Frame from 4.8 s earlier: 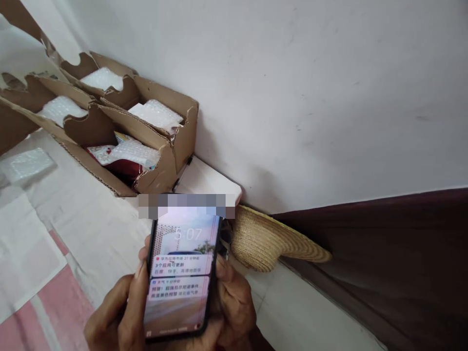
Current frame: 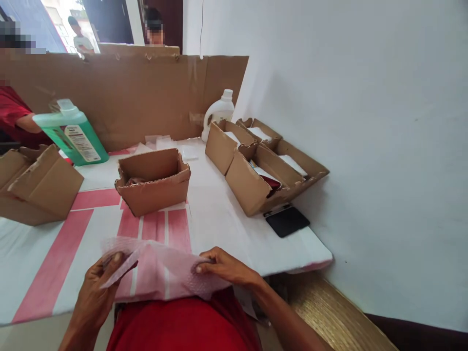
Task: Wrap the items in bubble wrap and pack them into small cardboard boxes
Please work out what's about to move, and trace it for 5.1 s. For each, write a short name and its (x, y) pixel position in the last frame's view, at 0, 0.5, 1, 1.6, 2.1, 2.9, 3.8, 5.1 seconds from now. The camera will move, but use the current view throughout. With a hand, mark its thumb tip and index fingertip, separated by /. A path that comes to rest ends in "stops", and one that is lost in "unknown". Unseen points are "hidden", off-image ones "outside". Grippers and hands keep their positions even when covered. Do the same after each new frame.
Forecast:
bubble wrap sheet: (162, 270) (155, 276) (162, 274) (169, 274) (174, 276) (182, 242) (179, 251) (176, 247)
left hand: (127, 258)/(128, 252) (108, 264)/(112, 261) (115, 254)/(117, 254) (122, 251)/(126, 252) (124, 248)/(125, 248) (158, 252)/(157, 230) (150, 296)/(148, 254) (132, 268)/(127, 271)
right hand: (197, 270)/(203, 278) (208, 261)/(219, 256) (212, 253)/(219, 262) (218, 253)/(222, 260) (215, 237)/(222, 248) (123, 255)/(131, 229) (222, 274)/(219, 232) (229, 243)/(231, 252)

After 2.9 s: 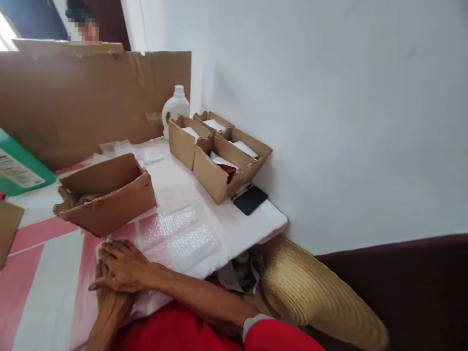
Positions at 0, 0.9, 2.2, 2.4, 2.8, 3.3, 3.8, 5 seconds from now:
bubble wrap sheet: (157, 249) (154, 259) (150, 256) (149, 256) (146, 256) (147, 255) (147, 252) (165, 249)
left hand: (132, 267)/(128, 245) (130, 318)/(119, 275) (101, 297)/(96, 302) (101, 294)/(92, 294) (131, 297)/(135, 275) (130, 298)/(134, 275) (130, 291)/(135, 273) (157, 301)/(157, 274)
right hand: (87, 286)/(95, 253) (200, 267)/(192, 228) (202, 236)/(206, 243) (202, 235)/(205, 242) (200, 233)/(201, 234) (140, 292)/(147, 248) (186, 250)/(184, 241) (168, 277)/(172, 277)

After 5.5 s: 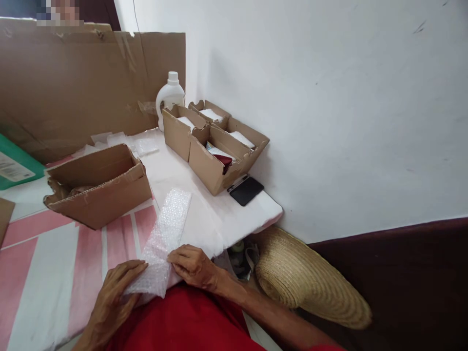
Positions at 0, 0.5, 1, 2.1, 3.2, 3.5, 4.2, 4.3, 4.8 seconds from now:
bubble wrap sheet: (162, 244) (168, 243) (167, 235) (169, 238) (165, 229) (166, 228) (82, 158) (84, 155) (105, 180)
left hand: (139, 285)/(146, 268) (151, 273)/(150, 268) (157, 255)/(151, 242) (154, 252)/(157, 243) (176, 245)/(173, 223) (166, 246)/(173, 236) (65, 188)/(83, 178) (65, 176)/(82, 172) (86, 185)/(103, 185)
right hand: (172, 266)/(167, 265) (180, 265)/(176, 266) (184, 252)/(182, 245) (182, 245)/(183, 252) (164, 238)/(168, 213) (171, 220)/(170, 220) (113, 160)/(122, 161) (109, 159)/(113, 159) (121, 176)/(115, 173)

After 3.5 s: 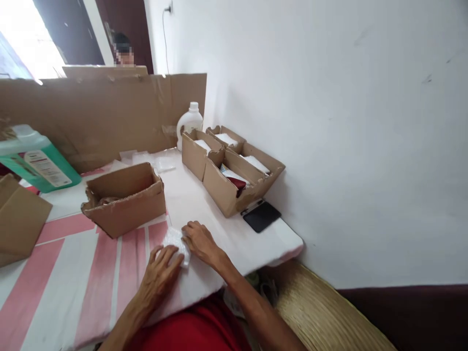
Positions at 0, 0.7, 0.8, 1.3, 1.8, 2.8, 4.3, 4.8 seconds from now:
small cardboard box with red and brown packets: (124, 200) (124, 200) (124, 200) (124, 200) (121, 206) (179, 197) (205, 188) (205, 188)
bubble wrap sheet: (176, 245) (119, 174) (119, 171) (129, 192) (125, 192) (189, 196) (218, 193) (218, 193)
small cardboard box with red snack packets: (20, 224) (20, 224) (20, 224) (20, 224) (20, 224) hidden hidden (104, 208)
left hand: (175, 263)/(182, 254) (101, 197)/(115, 190) (101, 186)/(114, 184) (113, 195)/(126, 197) (96, 229)/(98, 219) (151, 198)/(156, 193) unknown
right hand: (182, 237)/(181, 237) (140, 176)/(147, 178) (136, 175)/(139, 174) (142, 189)/(137, 186) (146, 212)/(153, 196) (193, 240)/(204, 218) (162, 174)/(164, 166) (162, 152)/(161, 153)

